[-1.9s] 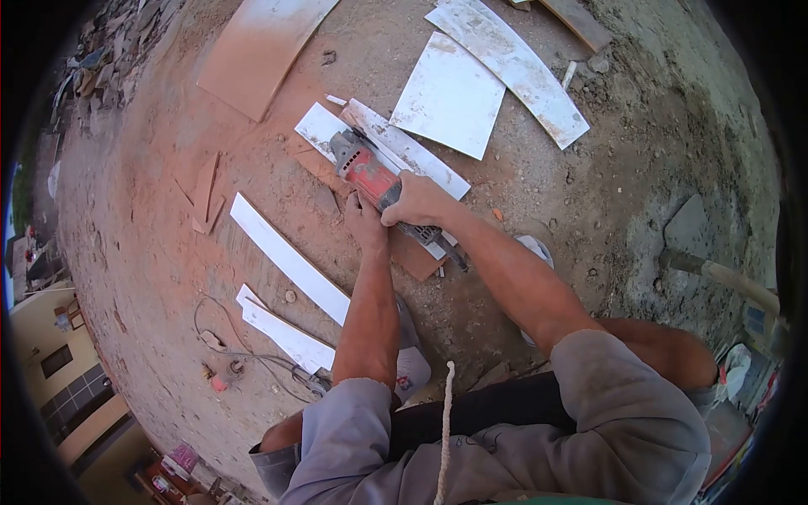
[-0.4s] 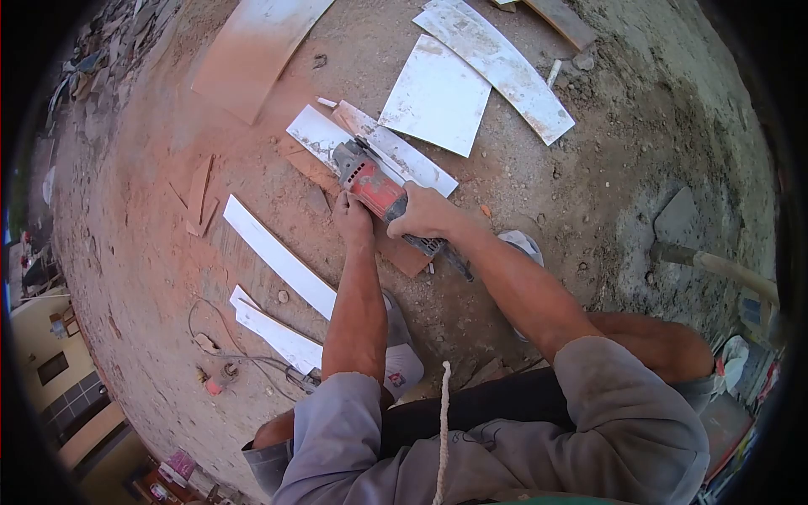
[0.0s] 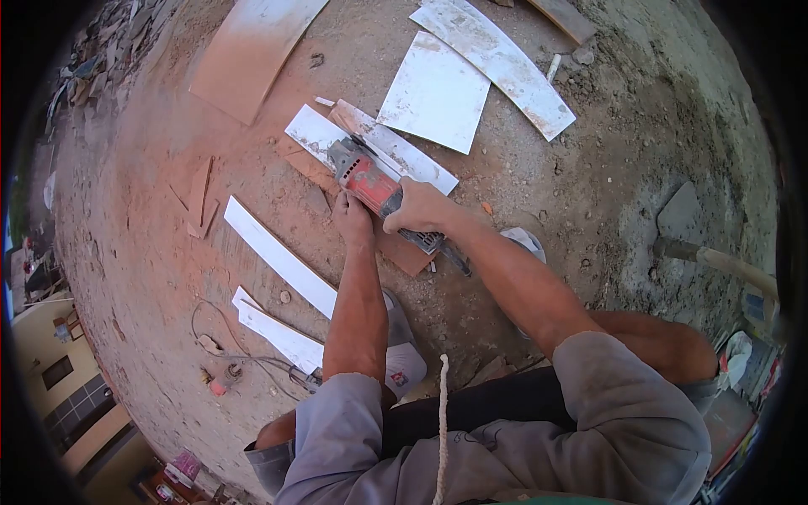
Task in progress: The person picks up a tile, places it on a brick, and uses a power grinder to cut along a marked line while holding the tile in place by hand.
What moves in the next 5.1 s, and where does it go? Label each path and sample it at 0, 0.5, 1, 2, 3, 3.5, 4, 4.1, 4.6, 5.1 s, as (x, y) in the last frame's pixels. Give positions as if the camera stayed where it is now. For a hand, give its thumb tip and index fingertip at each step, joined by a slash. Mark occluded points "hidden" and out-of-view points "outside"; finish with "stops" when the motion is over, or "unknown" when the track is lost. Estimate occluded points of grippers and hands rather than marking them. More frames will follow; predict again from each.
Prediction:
red and grey angle grinder: (374, 188) (380, 194) (383, 195) (386, 198) (394, 208) (397, 210) (400, 211) (400, 211) (409, 221) (409, 220)
right hand: (391, 230)/(408, 193) (398, 235)/(415, 199) (400, 239)/(417, 202) (406, 242)/(421, 206) (415, 251)/(430, 214) (419, 252)/(434, 217) (422, 254)/(435, 218) (422, 254)/(436, 219) (429, 263)/(443, 227) (430, 263)/(442, 226)

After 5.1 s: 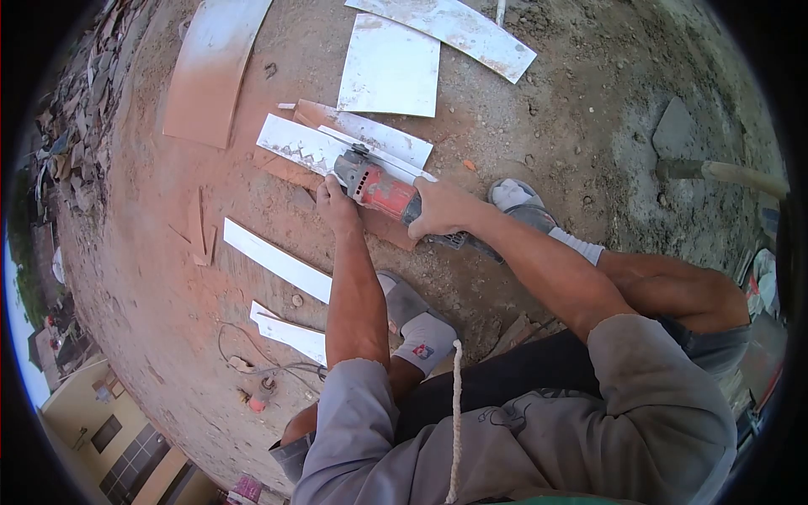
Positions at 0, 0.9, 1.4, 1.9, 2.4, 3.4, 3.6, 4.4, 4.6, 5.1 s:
red and grey angle grinder: (388, 194) (392, 196) (401, 202) (400, 201) (410, 207) (411, 205) (411, 204) (415, 207) (415, 207) (425, 214)
right hand: (417, 232)/(425, 193) (419, 233)/(427, 196) (429, 240)/(436, 199) (427, 239)/(436, 199) (441, 246)/(446, 202) (441, 244)/(445, 201) (443, 243)/(446, 201) (448, 246)/(450, 204) (447, 245)/(449, 204) (457, 253)/(461, 212)

